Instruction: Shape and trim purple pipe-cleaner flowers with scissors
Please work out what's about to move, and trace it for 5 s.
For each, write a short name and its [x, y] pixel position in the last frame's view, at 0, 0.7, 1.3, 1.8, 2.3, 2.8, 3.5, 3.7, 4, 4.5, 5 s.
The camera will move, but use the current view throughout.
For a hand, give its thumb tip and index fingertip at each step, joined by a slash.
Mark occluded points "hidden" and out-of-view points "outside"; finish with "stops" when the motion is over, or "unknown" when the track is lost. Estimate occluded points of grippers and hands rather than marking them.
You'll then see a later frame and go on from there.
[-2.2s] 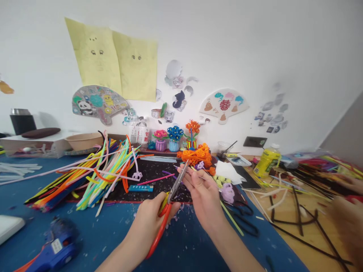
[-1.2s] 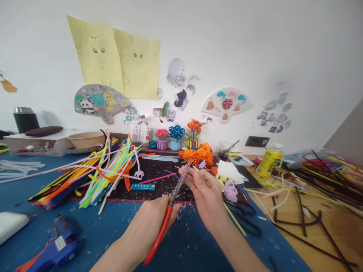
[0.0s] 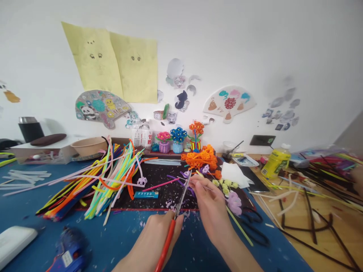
red and yellow scissors: [176, 215] [172, 201] [167, 195] [165, 196] [167, 196] [173, 202] stops
light purple pipe-cleaner flower: [234, 202] [236, 171] hidden hidden hidden [231, 191] stops
light purple pipe-cleaner flower: hidden hidden hidden hidden [229, 182] [212, 163] [206, 173] stops
left hand: [182, 214]/[173, 235] [182, 208]/[175, 225] [175, 203]/[173, 201] [174, 201]/[169, 208] [172, 203]/[172, 201] [177, 210]/[175, 216] [178, 210]/[175, 216] [179, 211]/[175, 219] [178, 210]/[175, 219] [178, 211]/[175, 220] [180, 210]/[172, 222]
right hand: [198, 183]/[196, 185] [206, 172]/[206, 178] [237, 211]/[245, 221] [226, 188]/[231, 194] [224, 169]/[226, 177] [204, 160]/[203, 164] [193, 166]/[192, 168] stops

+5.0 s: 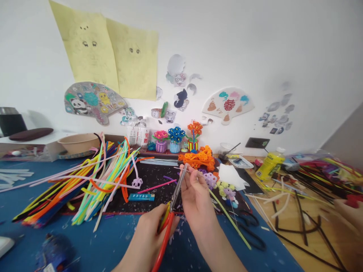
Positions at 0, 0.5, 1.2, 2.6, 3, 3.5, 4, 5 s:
red and yellow scissors: [171, 209] [166, 205] [162, 199] [157, 195] [162, 197] [164, 199] [163, 200] [167, 203]
light purple pipe-cleaner flower: [210, 181] [198, 177] [196, 176] [234, 192] [256, 235] [252, 239] stops
left hand: [180, 217]/[171, 229] [174, 213]/[170, 221] [170, 203]/[166, 221] [166, 196]/[166, 213] [170, 200]/[167, 213] [171, 203]/[169, 217] [173, 204]/[168, 220] [177, 206]/[170, 225]
right hand: [194, 171]/[193, 173] [161, 228]/[166, 184] [176, 201]/[179, 188] [235, 190]/[225, 187] [247, 199]/[240, 192] [245, 192]/[243, 184] [219, 197]/[219, 205] [212, 179]/[212, 173]

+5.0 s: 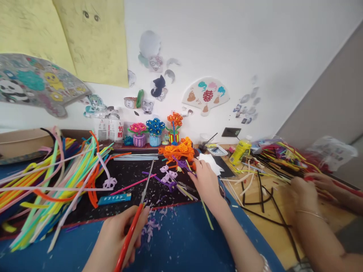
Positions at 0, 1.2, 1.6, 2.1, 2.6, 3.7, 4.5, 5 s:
red and yellow scissors: [141, 206] [126, 181] [122, 195] [130, 201] [124, 198] [115, 191] [145, 201] [141, 200]
light purple pipe-cleaner flower: [168, 178] [149, 181] [147, 193] [152, 205] [160, 190] [187, 184] [207, 172] [198, 174]
left hand: [152, 208]/[145, 228] [152, 188]/[142, 190] [147, 195]/[139, 203] [153, 208]/[150, 215] [145, 193]/[147, 212] [145, 199]/[133, 200] [155, 204]/[147, 214] [152, 200]/[144, 214]
right hand: [191, 172]/[191, 166] [160, 189]/[159, 192] [153, 200]/[153, 200] [155, 204]/[155, 206] [159, 201]/[159, 206] [172, 188]/[173, 185] [188, 166]/[187, 166] [177, 167]/[177, 167]

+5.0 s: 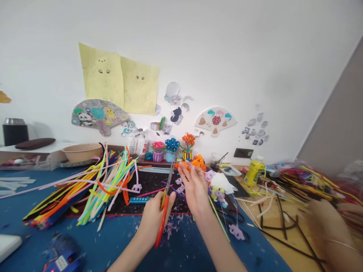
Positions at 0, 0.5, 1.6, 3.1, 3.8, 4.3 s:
light purple pipe-cleaner flower: [210, 176] [208, 177] [208, 177] [212, 169] [223, 193] [233, 203]
left hand: [175, 194]/[168, 206] [181, 200]/[171, 212] [183, 201]/[172, 214] [173, 189]/[171, 209] [178, 191]/[172, 210] [180, 194]/[173, 211]
right hand: [194, 167]/[194, 169] [192, 169]/[193, 173] [192, 170]/[193, 173] [196, 172]/[197, 175] [229, 212]/[234, 219] [238, 209]/[240, 214]

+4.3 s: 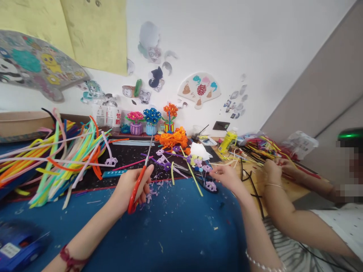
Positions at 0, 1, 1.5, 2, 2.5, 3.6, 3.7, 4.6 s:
red and yellow scissors: [144, 168] [148, 170] [150, 171] [150, 172] [143, 166] [140, 166] [133, 161] [96, 158]
dark purple pipe-cleaner flower: [167, 166] [167, 166] [167, 166] [167, 166] [167, 166] [156, 171] [160, 174] [140, 175]
left hand: [157, 166]/[150, 183] [158, 170]/[151, 186] [161, 171]/[153, 187] [162, 172]/[152, 188] [154, 165]/[148, 183] [147, 167]/[139, 177] [145, 164]/[138, 171] [126, 154]/[116, 157]
right hand: [210, 173]/[211, 177] [205, 169]/[205, 173] [205, 169]/[204, 172] [205, 172]/[206, 176] [189, 161]/[189, 161] [157, 155]/[158, 157] [154, 159]/[154, 161] [141, 180]/[138, 170]

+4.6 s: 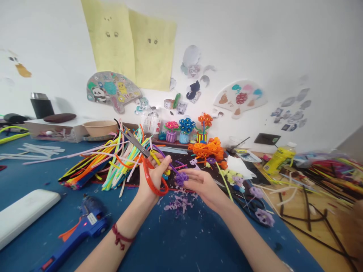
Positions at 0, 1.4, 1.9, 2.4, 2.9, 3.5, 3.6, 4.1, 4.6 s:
red and yellow scissors: [149, 157] [168, 159] [181, 170] [180, 172] [182, 177] [184, 179] stops
dark purple pipe-cleaner flower: [181, 179] [191, 167] [198, 168] [198, 168] [203, 171] [200, 173] [200, 173] [195, 176] [198, 178]
left hand: [172, 157]/[162, 158] [179, 163]/[167, 169] [186, 177]/[176, 175] [186, 177]/[172, 182] [188, 185]/[173, 187] [191, 185]/[177, 189] [191, 186]/[177, 190] [191, 184]/[178, 189] [191, 187]/[179, 191]
right hand: [183, 184]/[178, 173] [192, 173]/[195, 164] [198, 169]/[201, 161] [199, 168]/[203, 161] [210, 163]/[210, 164] [205, 166]/[204, 168] [205, 166]/[204, 168] [201, 169]/[199, 171] [206, 167]/[205, 171]

